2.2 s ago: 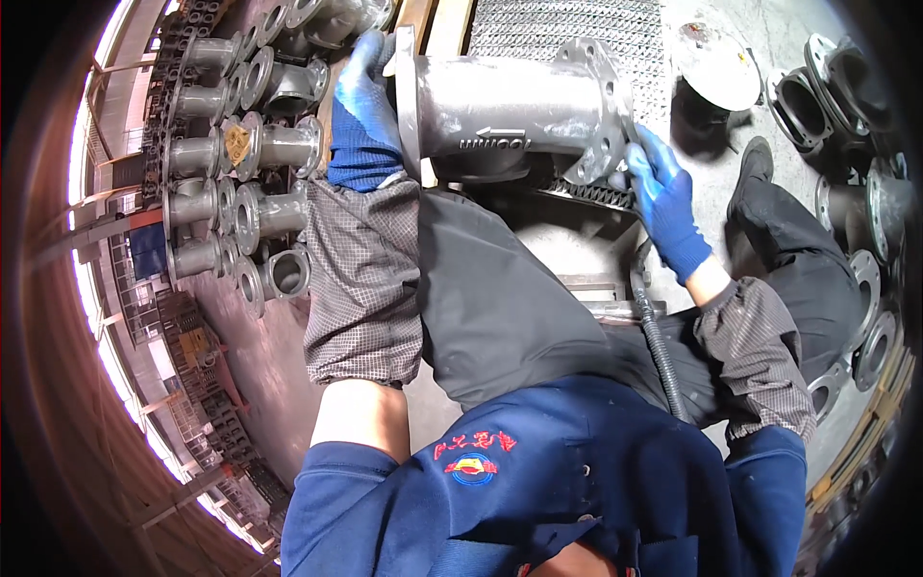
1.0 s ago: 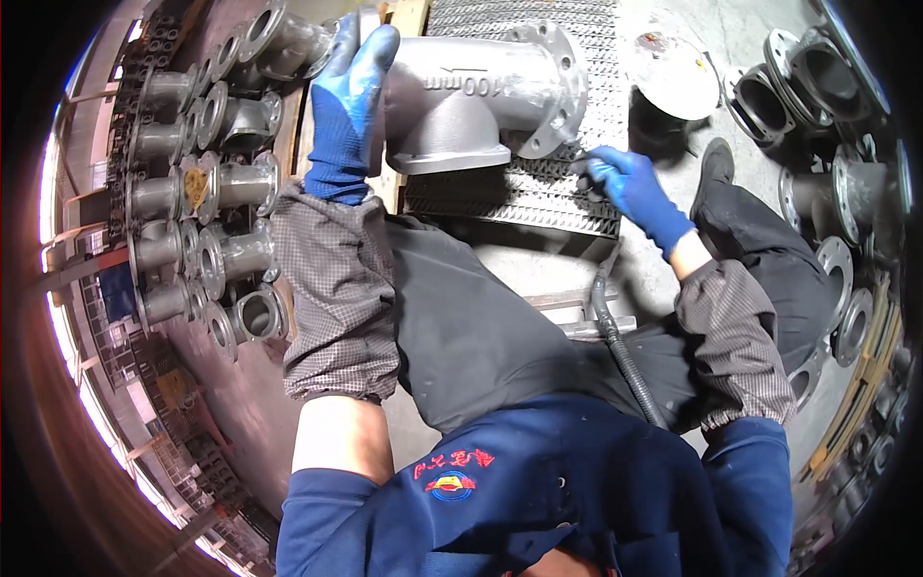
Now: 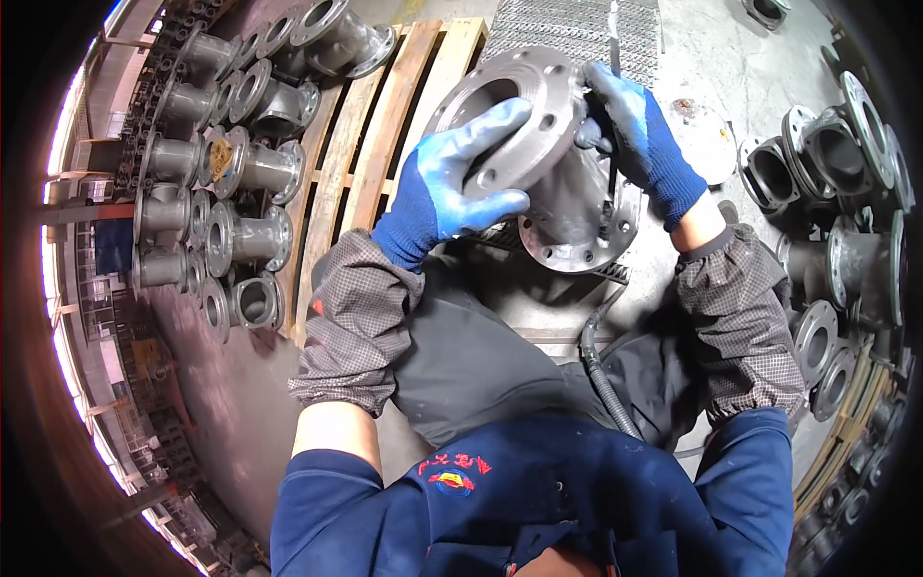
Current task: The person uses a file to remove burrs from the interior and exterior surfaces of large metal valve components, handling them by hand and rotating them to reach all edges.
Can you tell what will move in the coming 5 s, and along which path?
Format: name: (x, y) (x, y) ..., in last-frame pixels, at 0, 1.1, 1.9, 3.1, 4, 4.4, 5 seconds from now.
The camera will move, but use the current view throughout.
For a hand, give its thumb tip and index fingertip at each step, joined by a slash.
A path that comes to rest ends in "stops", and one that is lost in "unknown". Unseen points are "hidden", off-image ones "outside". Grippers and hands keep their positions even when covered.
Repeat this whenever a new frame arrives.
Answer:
gray flanged metal valve body: (545, 166) (501, 181) (518, 155) (558, 145) (518, 169) (484, 188) (478, 193)
long thin metal file: (614, 123) (608, 157) (584, 144) (674, 175) (633, 206) (599, 224) (588, 201)
left hand: (526, 200)/(523, 112) (411, 139)/(410, 102) (541, 100)/(530, 70) (459, 84)/(492, 85) (427, 150)/(442, 116) (396, 165)/(402, 126) (371, 169)/(390, 148)
right hand: (591, 74)/(569, 77) (585, 120)/(571, 132) (577, 152)/(581, 107) (662, 143)/(650, 139) (629, 176)/(611, 170) (598, 182)/(575, 182) (583, 154)/(561, 170)

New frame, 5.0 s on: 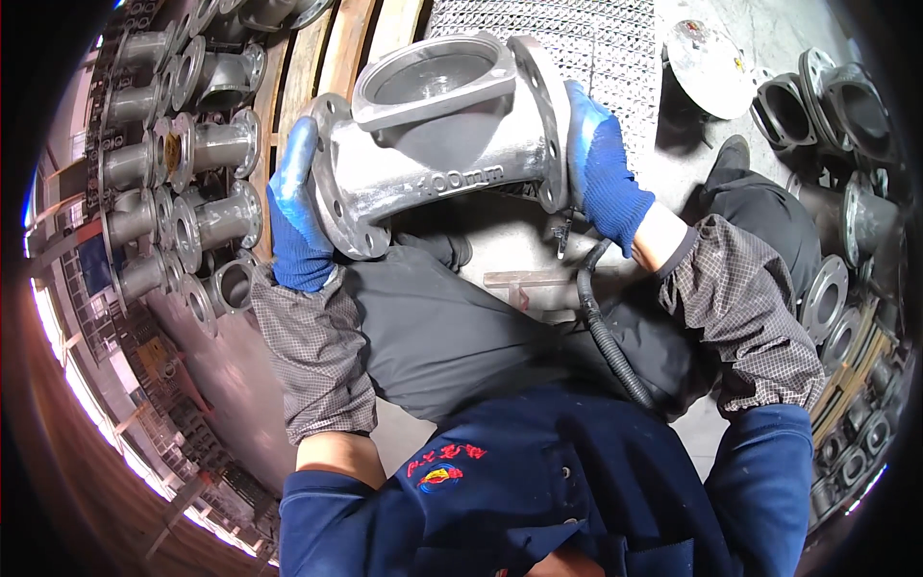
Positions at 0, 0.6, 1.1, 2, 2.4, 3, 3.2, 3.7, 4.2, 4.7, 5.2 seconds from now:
gray flanged metal valve body: (444, 141) (508, 74) (489, 55) (465, 112) (483, 94) (468, 79) (480, 60) (455, 104) (475, 98) (457, 91) (475, 77)
long thin metal file: (583, 137) (650, 121) (624, 139) (633, 135) (641, 119) (598, 156) (606, 134) (618, 147) (647, 104) (634, 111) (652, 95)
left hand: (306, 139)/(329, 105) (424, 88)/(407, 20) (408, 49)/outside (315, 64)/(315, 25) (375, 86)/(375, 13) (374, 54)/(388, 13) (416, 44)/outside (363, 66)/(322, 26) (355, 55)/(376, 3) (339, 67)/(329, 28) (329, 12)/(349, 5)
right hand: (573, 81)/(547, 100) (642, 66)/(616, 72) (628, 82)/(601, 90) (623, 73)/(604, 90) (640, 57)/(620, 66) (597, 88)/(578, 106) (609, 72)/(589, 86) (603, 74)/(587, 98) (639, 46)/(618, 60) (629, 38)/(589, 46) (643, 48)/(609, 59)

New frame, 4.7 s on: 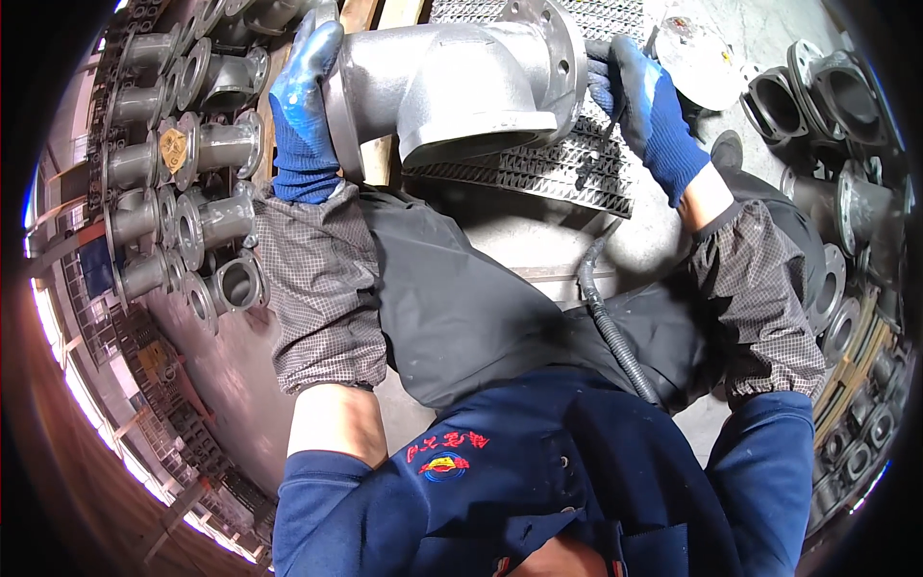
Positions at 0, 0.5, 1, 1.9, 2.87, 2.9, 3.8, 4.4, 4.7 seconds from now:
gray flanged metal valve body: (454, 87) (472, 73) (475, 67) (558, 98) (569, 96) (568, 97) (564, 85) (550, 84) (551, 81)
long thin metal file: (625, 104) (641, 89) (592, 58) (700, 66) (690, 160) (692, 160) (735, 195) (747, 163) (749, 163)
left hand: (343, 64)/(335, 27) (335, 11)/(353, 6) outside (469, 36)/outside outside outside (500, 55)/(489, 21) (462, 119)/(453, 74) (466, 110)/(456, 67)
right hand: (617, 34)/(579, 44) (631, 44)/(599, 56) (536, 11)/outside (671, 36)/(647, 2) (620, 135)/(606, 89) (619, 134)/(603, 89) (683, 176)/(680, 147) (676, 150)/(653, 125) (675, 151)/(659, 127)

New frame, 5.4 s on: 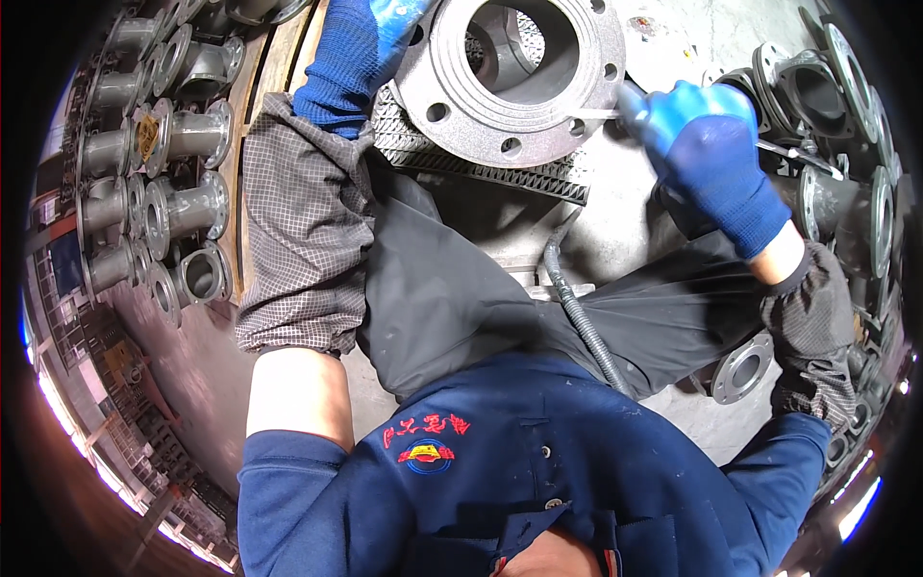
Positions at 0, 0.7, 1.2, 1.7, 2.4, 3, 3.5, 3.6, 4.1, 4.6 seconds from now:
gray flanged metal valve body: (512, 63) (518, 61) (510, 98) (509, 108) (497, 105) (508, 65) (450, 36) (419, 45) (424, 28) (511, 23)
long thin metal file: (707, 133) (637, 152) (668, 132) (661, 155) (658, 145) (626, 108) (573, 42) (541, 18) (540, 33) (629, 89)
left hand: (429, 66)/(422, 30) outside (466, 32)/(453, 14) (470, 43)/(456, 22) (440, 67)/(461, 19) outside outside outside (315, 0)/outside outside
right hand: (649, 115)/(631, 97) (625, 79)/(608, 90) (641, 81)/(613, 75) (620, 121)/(625, 162) (642, 77)/(616, 93) (623, 33)/(600, 38) outside outside outside (625, 35)/(619, 27)

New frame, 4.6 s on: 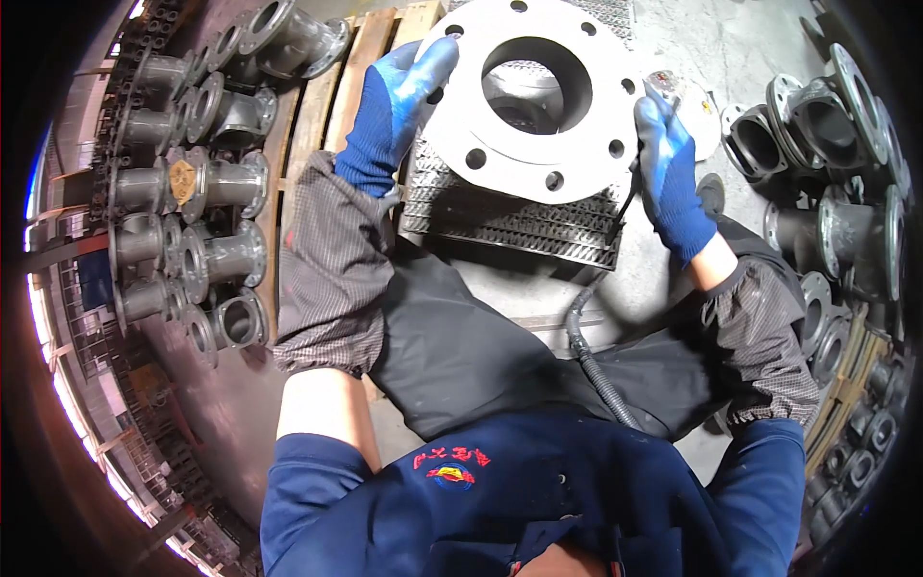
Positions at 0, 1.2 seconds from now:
gray flanged metal valve body: (531, 101) (562, 245)
long thin metal file: (646, 156) (715, 219)
left hand: (461, 52)/(460, 61) (487, 268)/(467, 183)
right hand: (639, 102)/(632, 89) (680, 188)/(672, 176)

